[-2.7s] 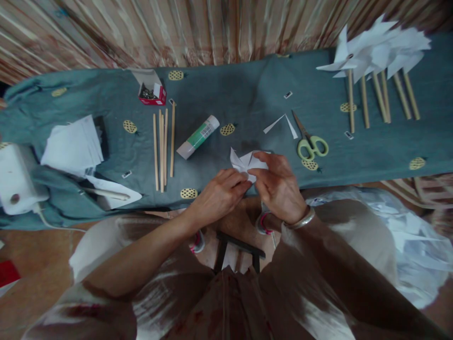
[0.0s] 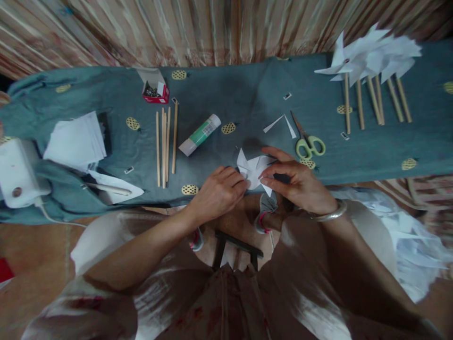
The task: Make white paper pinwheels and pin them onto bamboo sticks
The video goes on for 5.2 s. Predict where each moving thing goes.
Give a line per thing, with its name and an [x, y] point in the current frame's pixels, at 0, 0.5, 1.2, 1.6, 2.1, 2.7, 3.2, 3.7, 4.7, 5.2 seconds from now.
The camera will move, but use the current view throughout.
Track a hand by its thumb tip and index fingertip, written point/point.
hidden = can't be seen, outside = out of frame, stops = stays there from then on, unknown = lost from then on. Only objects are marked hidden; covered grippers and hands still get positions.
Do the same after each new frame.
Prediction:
left hand: [246, 189]/[246, 187] [248, 193]/[253, 188] [249, 193]/[256, 189] [249, 192]/[255, 190] [249, 192]/[254, 189] [239, 186]/[242, 182] [227, 221]/[234, 215] [230, 226]/[237, 221] [233, 190]/[238, 183] [234, 191]/[240, 185]
right hand: [262, 180]/[260, 181] [258, 176]/[257, 179] [256, 176]/[258, 175] [256, 176]/[256, 174] [258, 178]/[250, 178] [261, 184]/[249, 177] [262, 184]/[248, 175] [260, 182]/[247, 176] [278, 176]/[263, 170] [264, 181]/[253, 174]

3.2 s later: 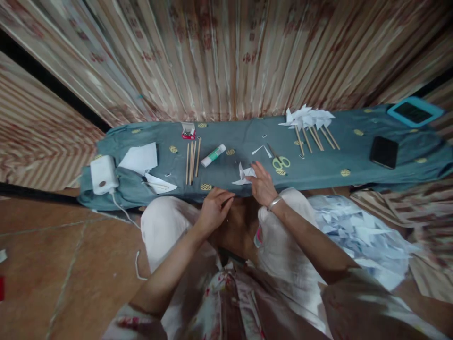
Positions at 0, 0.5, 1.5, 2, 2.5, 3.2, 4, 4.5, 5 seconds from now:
white paper pinwheel: [245, 176] [244, 175] [248, 173] [246, 172] [248, 173] [247, 174] [246, 174] [247, 173] [256, 170]
left hand: [231, 198]/[236, 196] [233, 202]/[238, 200] [235, 180]/[238, 177] [236, 181]/[239, 177] [245, 186]/[247, 182] [244, 186]/[246, 183] [244, 186]/[247, 183] [244, 184]/[246, 182] [240, 180]/[238, 169]
right hand: [254, 184]/[245, 180] [252, 182]/[244, 180] [262, 176]/[253, 174] [254, 180]/[247, 176] [254, 179]/[250, 178] [253, 187]/[243, 180] [252, 186]/[244, 178] [252, 179]/[251, 180] [261, 167]/[260, 169]

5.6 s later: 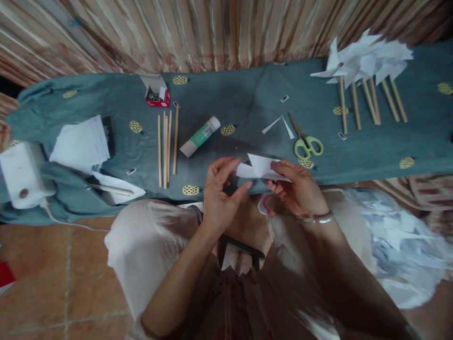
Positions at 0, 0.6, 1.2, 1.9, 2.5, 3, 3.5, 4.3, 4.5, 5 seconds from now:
white paper pinwheel: [260, 169] [250, 177] [251, 179] [250, 179] [248, 171] [253, 171] stops
left hand: [251, 183]/[242, 161] [244, 186]/[242, 184] [243, 188]/[244, 185] [248, 187]/[246, 181] [228, 173]/[223, 168] [246, 175]/[243, 178] [248, 172]/[243, 179] [244, 173]/[240, 177] [245, 174]/[239, 178] [236, 183]/[240, 177]
right hand: [268, 163]/[274, 166] [263, 167]/[270, 169] [261, 168]/[267, 172] [261, 168]/[267, 171] [256, 190]/[246, 186] [264, 188]/[254, 179] [267, 188]/[256, 181] [279, 190]/[271, 182] [280, 189]/[270, 182] [275, 188]/[264, 181]

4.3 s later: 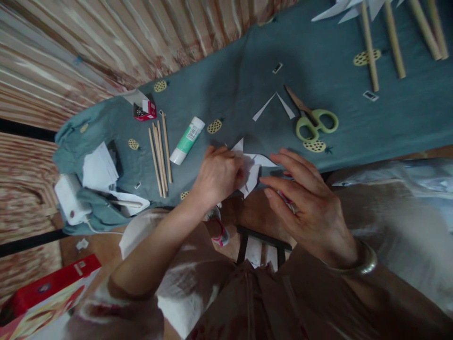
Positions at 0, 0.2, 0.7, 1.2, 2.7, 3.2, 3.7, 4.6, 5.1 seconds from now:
left hand: [239, 171]/[236, 176] [240, 172]/[234, 178] [228, 186]/[232, 178] [238, 185]/[242, 183] [237, 184]/[242, 181] [237, 185]/[244, 179] [241, 184]/[247, 180] stops
right hand: [270, 192]/[260, 183] [271, 191]/[258, 183] [268, 189]/[253, 182] [263, 182]/[242, 173] [255, 184]/[251, 184] [249, 173]/[248, 176] [248, 173]/[249, 173] [248, 173]/[249, 171] [251, 174]/[245, 173]

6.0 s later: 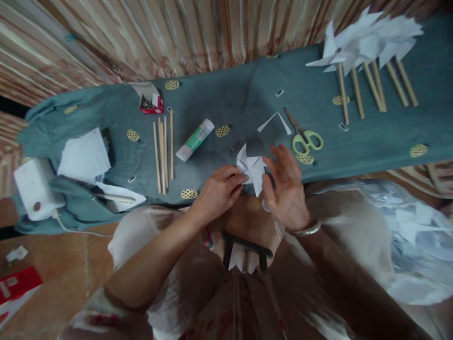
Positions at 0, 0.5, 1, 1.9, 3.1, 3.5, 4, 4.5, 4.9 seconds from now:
white paper pinwheel: [250, 169] [247, 171] [248, 160] [218, 152] [232, 163] [231, 163] [227, 156] stops
left hand: [242, 186]/[249, 182] [226, 163]/[228, 155] [228, 161]/[218, 142] [220, 154]/[221, 153] [240, 173]/[235, 170] [239, 171]/[233, 168] [231, 162]/[228, 160] stops
right hand: [265, 178]/[258, 159] [260, 165]/[261, 144] [264, 162]/[268, 148] [240, 159]/[247, 144] [230, 164]/[238, 149] [230, 159]/[236, 148] [229, 165]/[239, 146] stops

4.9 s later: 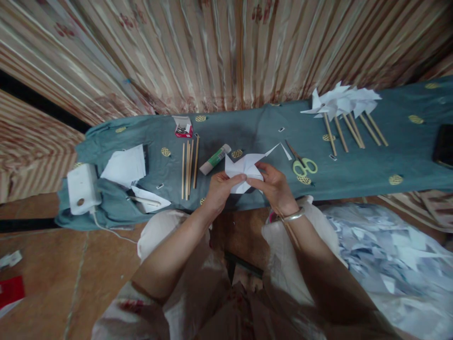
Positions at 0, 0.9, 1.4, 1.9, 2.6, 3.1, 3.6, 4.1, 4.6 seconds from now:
white paper pinwheel: [243, 172] [223, 159] [187, 142] [133, 134] [135, 134] [137, 133] [137, 132] [153, 136] [223, 157]
small metal thumbtack: hidden hidden hidden hidden hidden hidden hidden [250, 163] [258, 179]
left hand: [249, 175]/[245, 174] [228, 161]/[226, 159] [192, 142]/[192, 143] [138, 135]/[140, 137] [142, 135]/[144, 137] [145, 134]/[147, 140] [145, 133]/[147, 142] [162, 134]/[163, 136] [228, 160]/[223, 160]
right hand: [245, 179]/[251, 166] [252, 166]/[254, 169] [227, 157]/[225, 158] unknown

